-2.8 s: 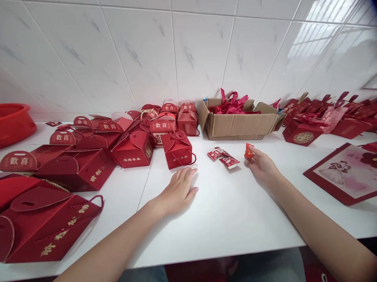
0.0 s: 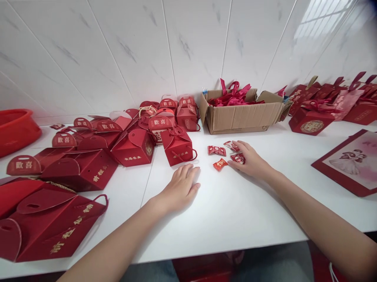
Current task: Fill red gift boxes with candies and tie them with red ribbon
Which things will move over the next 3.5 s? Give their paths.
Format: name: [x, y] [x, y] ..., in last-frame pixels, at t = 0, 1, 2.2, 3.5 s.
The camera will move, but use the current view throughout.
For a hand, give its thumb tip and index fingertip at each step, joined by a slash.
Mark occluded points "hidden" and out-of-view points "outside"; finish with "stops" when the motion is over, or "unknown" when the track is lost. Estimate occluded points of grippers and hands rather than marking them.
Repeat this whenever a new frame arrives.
red and white candy packet: [232, 146] [245, 138] [191, 173] [190, 168]
dark red candy packet: [238, 157] [251, 165] stops
left hand: [198, 183]/[201, 170] [198, 182]/[199, 172] [190, 161]/[190, 170] [197, 167]/[195, 171]
right hand: [230, 160]/[231, 143] [244, 139]/[246, 135] [194, 181]/[196, 183] [202, 172]/[201, 178]

